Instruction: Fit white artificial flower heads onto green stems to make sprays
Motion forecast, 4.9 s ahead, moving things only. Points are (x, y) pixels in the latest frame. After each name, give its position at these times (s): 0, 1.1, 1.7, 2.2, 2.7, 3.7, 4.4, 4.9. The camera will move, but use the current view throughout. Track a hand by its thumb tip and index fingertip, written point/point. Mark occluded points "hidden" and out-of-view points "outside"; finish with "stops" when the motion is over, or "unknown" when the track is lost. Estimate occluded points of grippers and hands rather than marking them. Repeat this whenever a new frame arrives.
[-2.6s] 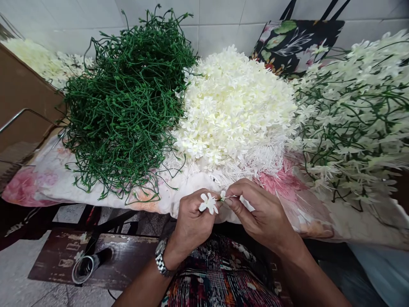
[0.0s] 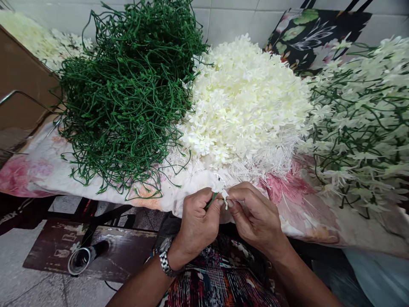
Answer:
green stem with white flowers: (220, 197) outside hidden hidden hidden hidden hidden hidden
branched green plastic stem: hidden hidden (181, 168) (170, 183) (209, 220) (175, 177) (192, 178) (204, 192)
white artificial flower head: hidden hidden hidden hidden hidden (186, 168) (208, 169) (220, 190)
left hand: (218, 198)/(217, 215) (193, 180)/(196, 168) (175, 172)/(185, 173) (159, 185)/(166, 182) (214, 220)/(220, 215) (183, 171)/(187, 173) (198, 171)/(211, 176) (216, 189)/(220, 190)
right hand: (230, 199)/(227, 204) outside unknown

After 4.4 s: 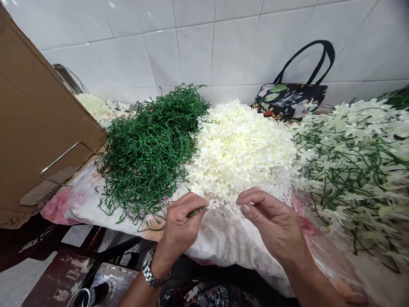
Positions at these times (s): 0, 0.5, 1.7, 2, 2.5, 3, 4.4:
branched green plastic stem: (197, 211) (207, 226) (203, 233) (201, 234) (203, 237) (200, 233) (207, 239)
white artificial flower head: (210, 205) (220, 224) (217, 238) (216, 238) (218, 240) (215, 236) (224, 236)
left hand: (203, 206)/(212, 211) (216, 223)/(220, 224) (221, 237)/(216, 234) (216, 238)/(214, 236) (215, 239)/(217, 239) (216, 233)/(211, 235) (218, 237)/(223, 239)
right hand: (241, 206)/(240, 209) (225, 224)/(223, 228) (227, 240)/(221, 239) (228, 243)/(221, 243) (226, 243)/(220, 244) (223, 243)/(218, 236) (230, 238)/(226, 241)

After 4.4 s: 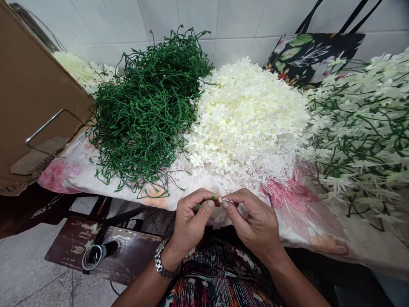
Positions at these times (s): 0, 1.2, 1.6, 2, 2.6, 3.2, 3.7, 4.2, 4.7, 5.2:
branched green plastic stem: (204, 203) (214, 209) (214, 208) (214, 207) (210, 207) (212, 207) (214, 207) (215, 205) (211, 205) (202, 204)
left hand: (215, 201)/(221, 203) (216, 206)/(210, 221) (217, 204)/(210, 219) (216, 204)/(211, 219) (217, 204)/(220, 218) (216, 204)/(223, 214) (214, 203)/(218, 218) (214, 204)/(214, 217) (217, 203)/(224, 212) (215, 199)/(217, 211)

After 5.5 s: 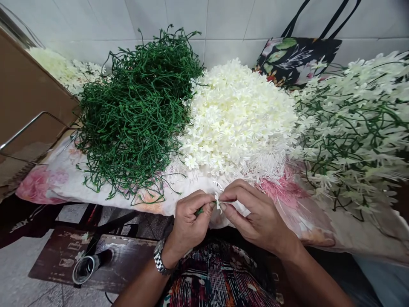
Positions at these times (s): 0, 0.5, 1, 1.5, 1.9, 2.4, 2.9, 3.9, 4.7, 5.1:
branched green plastic stem: (201, 211) (206, 209) (202, 202) (226, 218) (207, 190) (227, 181) (202, 205) (198, 207) (195, 203) (197, 212)
white artificial flower head: (218, 201) (217, 200) (216, 199) (215, 205) (214, 210) (232, 194) (211, 224) (207, 231) (210, 221) (215, 233)
left hand: (212, 201)/(218, 212) (207, 203)/(213, 216) (210, 195)/(216, 184) (226, 221)/(235, 223) (207, 189)/(214, 195) (220, 175)/(226, 181) (199, 194)/(211, 200) (202, 203)/(208, 210) (207, 194)/(211, 199) (208, 198)/(215, 202)
right hand: (226, 202)/(222, 206) (224, 198)/(220, 204) (234, 209)/(227, 205) (236, 217)/(231, 222) (246, 180)/(239, 181) (242, 170)/(241, 179) (241, 186)/(235, 192) (226, 195)/(224, 201) (226, 192)/(219, 198) (223, 196)/(216, 201)

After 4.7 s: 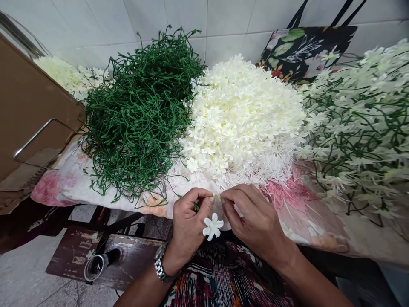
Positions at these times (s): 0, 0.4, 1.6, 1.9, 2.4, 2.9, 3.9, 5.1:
branched green plastic stem: (197, 207) (200, 217) (193, 209) (202, 208) (220, 213) (222, 212) (219, 211) (218, 209)
white artificial flower head: (213, 226) (218, 238) (203, 236) (216, 225) (229, 241) (229, 233) (229, 231) (229, 227)
white artificial flower head: (215, 199) (216, 200) (215, 206) (223, 202) (222, 211) (224, 209) (221, 205) (219, 204)
left hand: (209, 198)/(214, 203) (210, 202)/(218, 206) (214, 203)/(213, 207) (214, 205)/(220, 204) (219, 215)/(222, 217) (219, 209)/(226, 215) (218, 208)/(223, 223) (217, 205)/(224, 220)
right hand: (229, 196)/(221, 202) (226, 200)/(218, 205) (219, 212)/(216, 192) (230, 203)/(225, 205) (230, 211)/(225, 216) (231, 209)/(227, 213) (229, 203)/(227, 212) (226, 203)/(222, 209)

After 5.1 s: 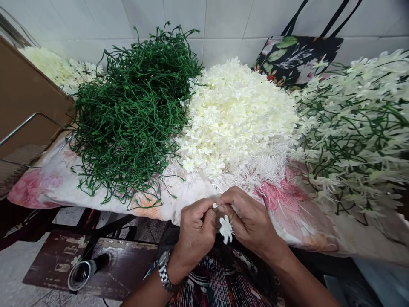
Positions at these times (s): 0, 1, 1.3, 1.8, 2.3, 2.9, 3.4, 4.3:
branched green plastic stem: (215, 210) (217, 208) (215, 209) (212, 221) (215, 216) (213, 212) (212, 216) (210, 233)
white artificial flower head: (226, 229) (225, 237) (226, 230) (228, 264) (233, 242) (231, 242) (233, 241) (228, 296)
left hand: (214, 206)/(220, 221) (213, 207)/(220, 221) (210, 207)/(218, 222) (217, 209)/(223, 220) (216, 207)/(221, 215) (211, 203)/(219, 217) (214, 206)/(217, 212) (226, 207)/(220, 223)

